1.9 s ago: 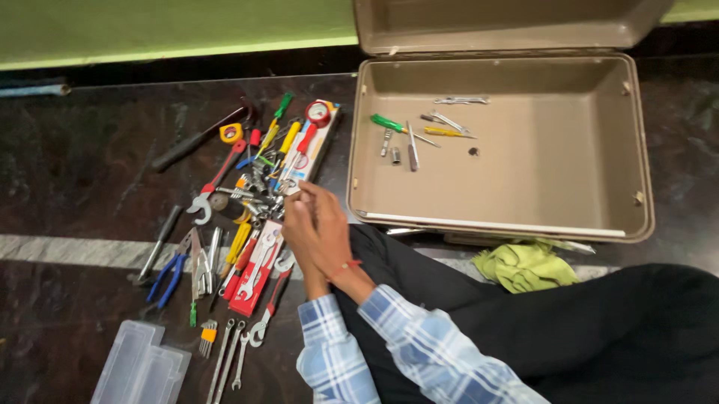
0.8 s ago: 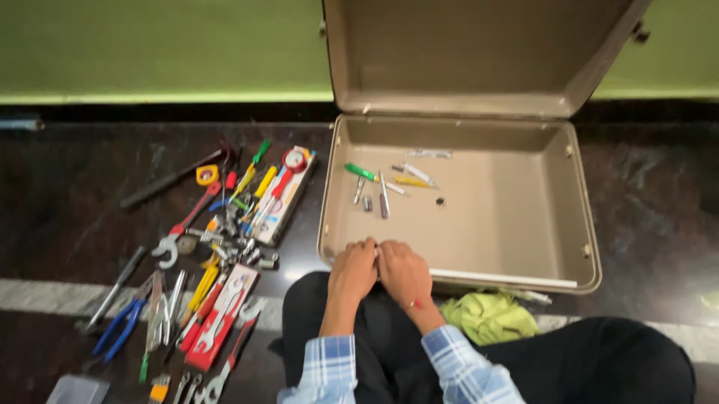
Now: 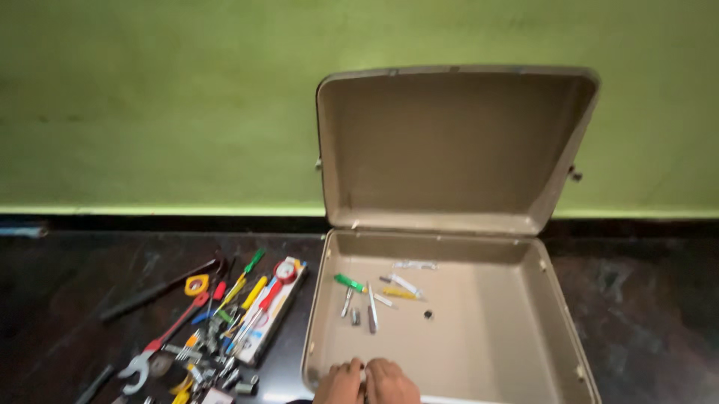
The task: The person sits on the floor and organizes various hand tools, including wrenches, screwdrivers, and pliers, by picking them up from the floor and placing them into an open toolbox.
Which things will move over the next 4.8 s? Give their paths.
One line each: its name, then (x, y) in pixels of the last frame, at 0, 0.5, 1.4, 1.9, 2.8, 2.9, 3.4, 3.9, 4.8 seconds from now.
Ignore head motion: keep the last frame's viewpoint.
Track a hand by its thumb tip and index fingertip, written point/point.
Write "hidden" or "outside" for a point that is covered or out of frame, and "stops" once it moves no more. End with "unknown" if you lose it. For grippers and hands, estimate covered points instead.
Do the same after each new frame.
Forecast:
short chrome socket: (355, 316) (355, 316) (363, 307) (360, 300) (363, 286) (364, 286) (367, 293) stops
left hand: (362, 380)/(360, 360) (354, 333)/(351, 309) (358, 321)/(356, 304) (362, 311)/(355, 302) (360, 298)/(357, 293) (361, 297)/(359, 292) (365, 305)/(363, 300) (365, 297)/(364, 292) (367, 299)/(366, 295)
right hand: (369, 369)/(369, 363) (375, 321)/(368, 315) (367, 325)/(367, 310) (372, 319)/(374, 304) (380, 310)/(378, 290) (381, 310)/(379, 289) (385, 316)/(383, 296) stops

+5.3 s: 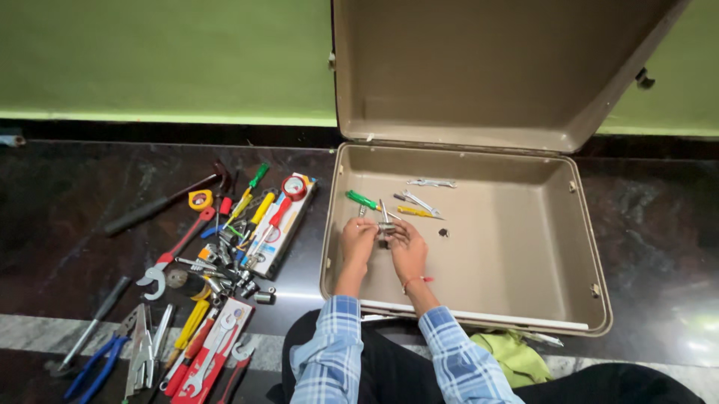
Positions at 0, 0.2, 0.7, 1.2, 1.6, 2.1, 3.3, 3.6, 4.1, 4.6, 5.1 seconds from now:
short chrome socket: (385, 227) (384, 225) (383, 227) (384, 226) (383, 220) (347, 212) (220, 274) (218, 279) (219, 278) (219, 272) hidden
left hand: (375, 227)/(372, 223) (374, 224)/(371, 219) (372, 226)/(369, 222) (372, 224)/(371, 222) (371, 219)/(369, 216) (337, 217)/(330, 213) (223, 286)/(211, 279) (224, 288)/(215, 285) (229, 288)/(208, 288) (231, 287)/(209, 283) (243, 270)/(226, 258)
right hand: (393, 237)/(395, 220) (391, 236)/(392, 218) (391, 238)/(392, 220) (392, 237)/(393, 219) (395, 234)/(395, 214) (362, 229)/(356, 204) (223, 284)/(219, 262) (226, 286)/(222, 267) (234, 284)/(226, 266) (234, 285)/(222, 262) (251, 269)/(237, 249)

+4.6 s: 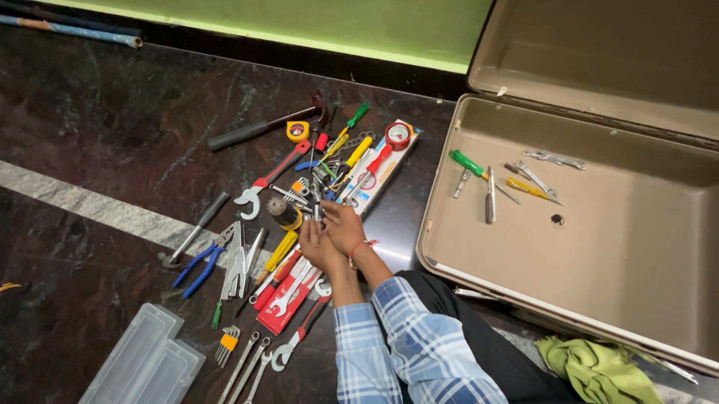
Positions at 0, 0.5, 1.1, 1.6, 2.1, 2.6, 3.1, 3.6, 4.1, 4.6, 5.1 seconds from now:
dark-handled tester screwdriver: (490, 204) (490, 204) (490, 204) (491, 202) (496, 210) (490, 222) (493, 229) (494, 230) (500, 225) (501, 221) (512, 222)
left hand: (326, 229)/(306, 220) (346, 216)/(330, 201) (478, 215)/(479, 199) (487, 222)/(491, 211) (497, 229)/(499, 224) (486, 227)/(478, 224) (482, 229)/(471, 220) (476, 226)/(467, 218) (472, 212)/(473, 211) (480, 214)/(478, 214) (496, 213)/(494, 223)
right hand: (330, 228)/(321, 203) (355, 217)/(343, 194) (522, 229)/(518, 212) (503, 225)/(502, 214) (504, 230)/(503, 220) (508, 238)/(503, 228) (518, 237)/(509, 229) (520, 236)/(512, 230) (522, 230)/(516, 227) (515, 223)/(519, 221) (527, 215)/(526, 220)

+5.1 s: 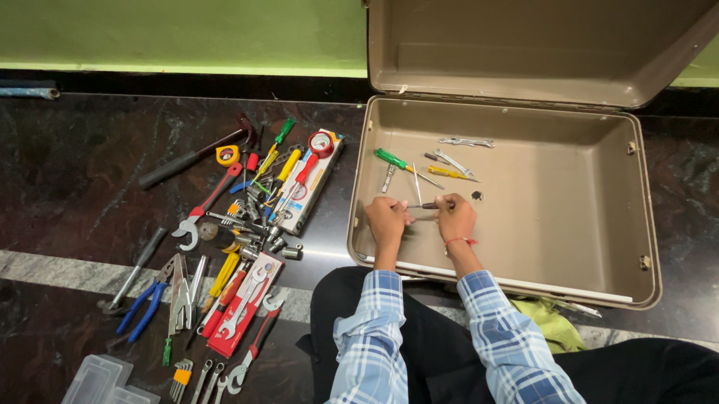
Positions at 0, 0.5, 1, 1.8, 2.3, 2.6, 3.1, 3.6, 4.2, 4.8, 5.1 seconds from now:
dark-handled tester screwdriver: (427, 205) (433, 198) (365, 169) (262, 218) (254, 207) (249, 210) (244, 212) (248, 202) stops
left hand: (408, 199)/(408, 208) (410, 198)/(407, 217) (341, 197)/(357, 204) (270, 247)/(281, 224) (280, 247)/(288, 235) (275, 251)/(280, 235) (270, 248)/(276, 234) (269, 247)/(278, 234) (298, 212)/(316, 210) (411, 193)/(402, 202) (401, 194)/(394, 198)
right hand: (438, 197)/(439, 201) (437, 189)/(443, 183) (354, 190)/(354, 179) (264, 239)/(270, 237) (257, 226)/(260, 227) (251, 220)/(257, 222) (253, 218)/(247, 215) (247, 234)/(241, 217) (307, 181)/(304, 178) (420, 199)/(422, 197) (426, 194)/(425, 190)

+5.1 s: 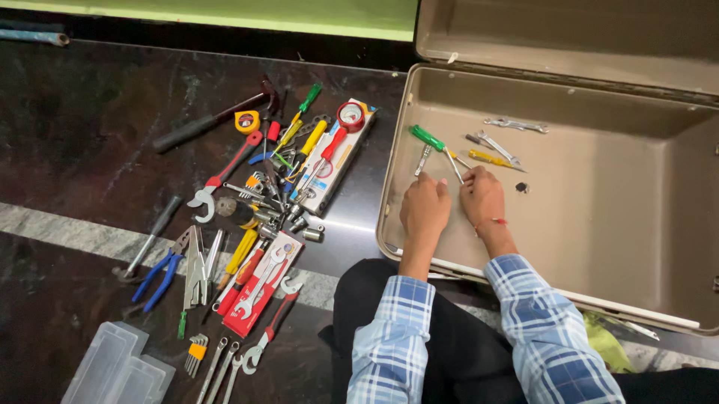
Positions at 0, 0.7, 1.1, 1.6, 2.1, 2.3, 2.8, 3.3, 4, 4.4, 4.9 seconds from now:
thin steel screwdriver rod: (455, 168) (477, 192) (481, 187) (482, 187) (485, 188) (487, 190) (488, 187) (488, 189) (486, 194) (499, 203) (506, 207)
left hand: (442, 182)/(433, 186) (450, 179)/(451, 182) (449, 177)/(454, 177) (450, 175)/(456, 174) (453, 178)/(456, 174) (457, 182)/(457, 177) (456, 176)/(456, 178) (460, 171)/(454, 190) (462, 171)/(450, 206) (477, 187)/(459, 208) (478, 195)/(467, 206)
right hand: (468, 182)/(468, 176) (508, 199)/(504, 201) (522, 193)/(512, 193) (518, 197)/(515, 189) (518, 199)/(523, 187) (517, 201)/(522, 186) (524, 198)/(526, 185) (524, 196)/(522, 191) (521, 197)/(518, 195) (508, 206)/(509, 203) (499, 208)/(503, 203)

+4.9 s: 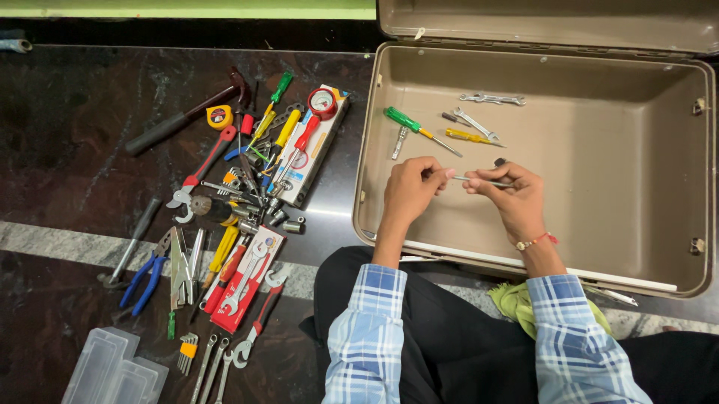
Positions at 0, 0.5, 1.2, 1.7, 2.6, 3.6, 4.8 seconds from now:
thin steel screwdriver rod: (481, 181) (460, 164) (456, 161) (375, 145) (260, 174) (252, 173) hidden
chrome socket extension joint: (399, 143) (399, 143) (399, 143) (399, 143) (399, 143) (399, 143) (420, 157)
left hand: (452, 171)/(442, 182) (435, 158)/(429, 166) (422, 157)/(425, 159) (342, 140)/(345, 133) (276, 171)/(278, 163) (275, 143)/(266, 137) (408, 159)/(408, 155)
right hand: (475, 181)/(479, 176) (496, 164)/(498, 158) (497, 166)/(495, 161) (414, 152)/(414, 145) (271, 171)/(272, 168) (283, 167)/(277, 154) (427, 175)/(420, 154)

